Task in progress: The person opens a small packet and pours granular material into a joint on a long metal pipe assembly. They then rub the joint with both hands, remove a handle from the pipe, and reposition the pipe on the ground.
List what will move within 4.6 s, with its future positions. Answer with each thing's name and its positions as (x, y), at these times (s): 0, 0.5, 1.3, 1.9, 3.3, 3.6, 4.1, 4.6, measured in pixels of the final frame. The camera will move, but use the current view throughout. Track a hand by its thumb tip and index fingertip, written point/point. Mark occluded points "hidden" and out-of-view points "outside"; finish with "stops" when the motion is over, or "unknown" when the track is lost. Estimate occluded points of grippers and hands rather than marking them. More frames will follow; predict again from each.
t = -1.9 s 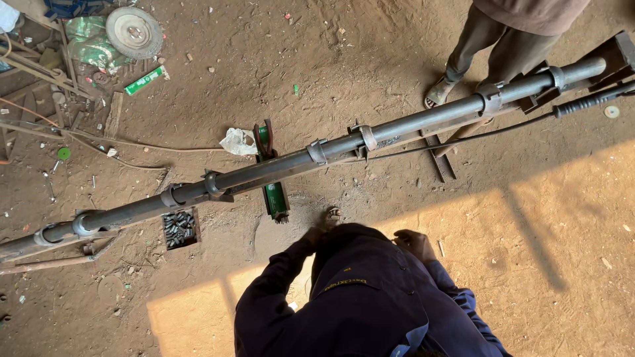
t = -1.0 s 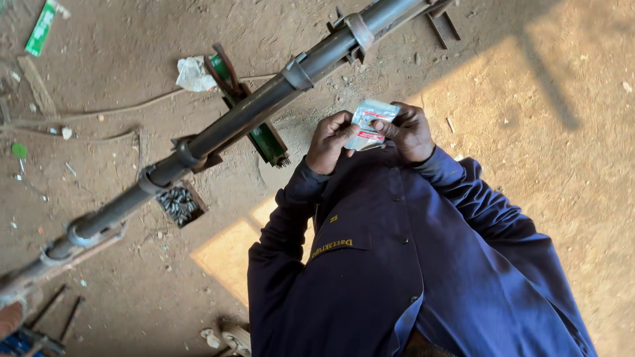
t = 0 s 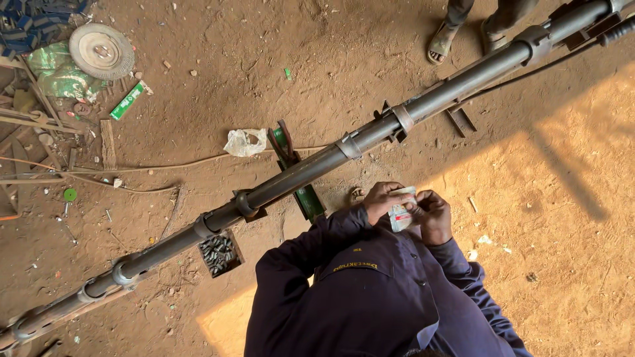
small white and red packet: (402, 208) (415, 192) (512, 199) (505, 189) (540, 209) (551, 216) (546, 208) (530, 195)
left hand: (408, 195)/(408, 195) (411, 185)/(412, 185) (513, 216)/(506, 208) (505, 205)/(503, 199) (551, 218)/(542, 207) (565, 220)/(544, 212) (563, 225)/(557, 214) (537, 196)/(525, 196)
right hand: (409, 205)/(415, 199) (436, 195)/(429, 188) (535, 196)/(522, 188) (523, 187)/(511, 179) (548, 208)/(544, 201) (572, 217)/(557, 220) (559, 208)/(546, 209) (564, 199)/(545, 196)

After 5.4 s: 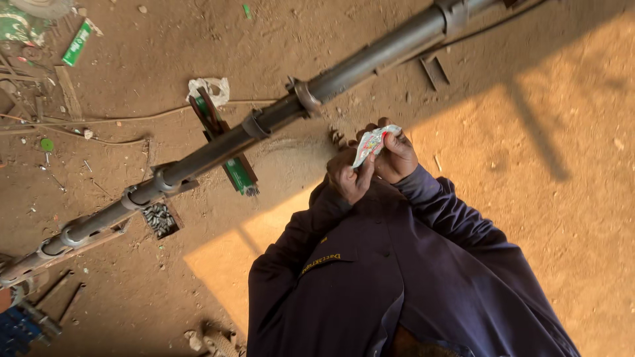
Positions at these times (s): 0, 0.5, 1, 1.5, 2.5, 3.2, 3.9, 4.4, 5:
small white and red packet: (373, 143) (371, 64) (409, 4) outside (370, 9) (370, 13) (366, 20) (360, 20) (340, 28)
left hand: (372, 153)/(369, 155) (374, 69)/(373, 68) (421, 8)/(418, 7) outside (380, 10)/(380, 12) (380, 15)/(378, 25) (376, 25)/(375, 28) (369, 33)/(371, 30) (342, 47)/(351, 52)
right hand: (390, 139)/(381, 139) (393, 52)/(375, 49) outside outside outside outside outside/(369, 5) outside/(377, 4) outside

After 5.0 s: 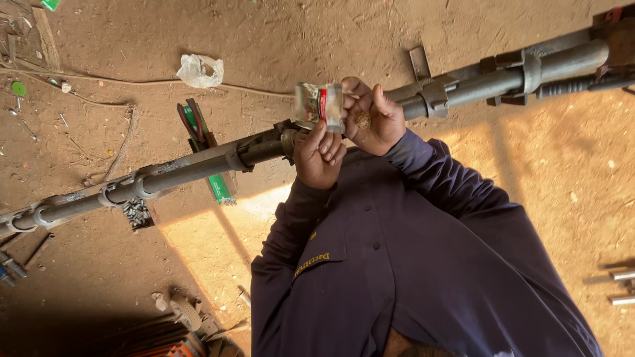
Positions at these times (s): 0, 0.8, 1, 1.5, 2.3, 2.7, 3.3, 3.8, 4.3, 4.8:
small white and red packet: (319, 106) (338, 146) (340, 145) (331, 134) (324, 145) (320, 150) (325, 165) hidden hidden hidden
left hand: (319, 123)/(326, 130) (340, 167)/(328, 147) (330, 153)/(329, 142) (325, 144)/(323, 141) (333, 146)/(340, 142) (333, 151)/(337, 146) (325, 162)/(326, 157) (313, 185)/(306, 186) (328, 192)/(327, 190) (321, 169)/(316, 174)
right hand: (383, 84)/(346, 84) (363, 116)/(351, 125) (358, 117)/(344, 124) (354, 116)/(345, 125) (352, 125)/(337, 134) (347, 134)/(326, 142) (339, 141)/(317, 146) (342, 144)/(321, 152) (337, 149)/(317, 157) (335, 145)/(315, 155)

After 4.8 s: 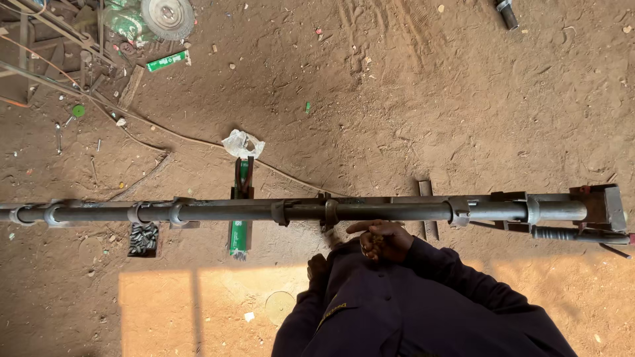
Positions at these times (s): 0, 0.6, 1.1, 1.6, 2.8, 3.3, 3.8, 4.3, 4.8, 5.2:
tiny white sachet: hidden hidden (385, 224) (391, 220) hidden hidden (400, 218) (400, 221) (399, 220) (400, 226)
small heap of brown flakes: hidden hidden (408, 236) hidden hidden hidden (419, 235) (417, 228) (415, 222) (413, 216)
left hand: (336, 252)/(329, 256) (337, 261)/(336, 255) (381, 226)/(382, 221) (397, 220)/(392, 221) (389, 213)/(388, 211) (395, 220)/(390, 219) (396, 218)/(398, 223) (403, 219)/(402, 223) (400, 223)/(401, 214) (396, 225)/(398, 219)
right hand: (372, 227)/(349, 231) (387, 218)/(363, 221) (410, 222)/(393, 220) (396, 223)/(389, 218) (392, 214)/(388, 215) (391, 219)/(388, 220) (414, 219)/(411, 226) (403, 223)/(401, 224) (402, 222)/(401, 225) (426, 199)/(404, 199)

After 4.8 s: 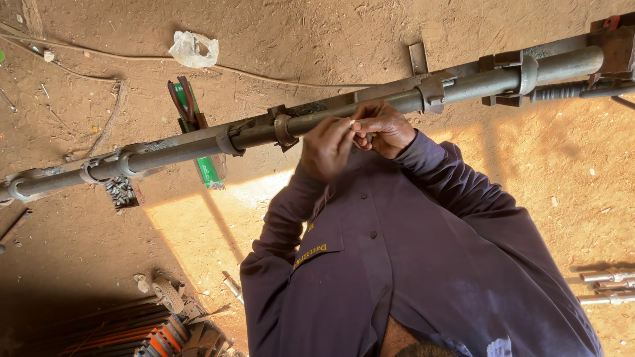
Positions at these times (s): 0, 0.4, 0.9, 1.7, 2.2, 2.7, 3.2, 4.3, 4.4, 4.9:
small heap of brown flakes: (371, 121) (368, 115) (358, 124) (357, 120) (357, 122) (359, 123) (357, 121) hidden hidden hidden
left hand: (351, 127)/(351, 116) (348, 131)/(349, 122) (348, 135)/(342, 136) (346, 124)/(343, 122) (347, 126)/(344, 120) (347, 125)/(350, 113) (349, 126)/(347, 120) (348, 145)/(352, 115) (349, 144)/(351, 125) (351, 154)/(355, 109)
right hand: (357, 123)/(358, 125) (380, 89)/(354, 95) (369, 99)/(337, 102) (365, 96)/(336, 99) (364, 99)/(336, 99) (364, 99)/(337, 100) (370, 91)/(340, 95) (360, 85)/(339, 89) (352, 87)/(337, 90) (360, 65)/(345, 67)

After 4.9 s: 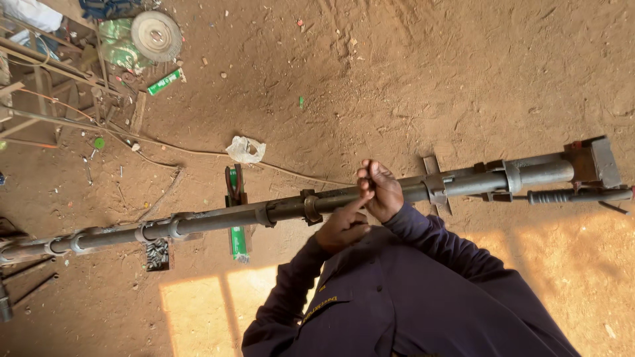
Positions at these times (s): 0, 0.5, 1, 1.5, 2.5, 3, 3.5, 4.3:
left hand: (367, 230)/(371, 195) (304, 324)/(336, 285) (361, 202)/(358, 168) (370, 203)/(364, 179) (375, 209)/(371, 181) (376, 212)/(371, 189) (369, 203)/(365, 183) (363, 213)/(364, 193)
right hand: (376, 164)/(365, 164) (394, 151)/(352, 150) (375, 160)/(349, 154) (358, 162)/(363, 140) (365, 154)/(368, 132) (363, 156)/(368, 137) (364, 151)/(355, 141) (360, 163)/(361, 145)

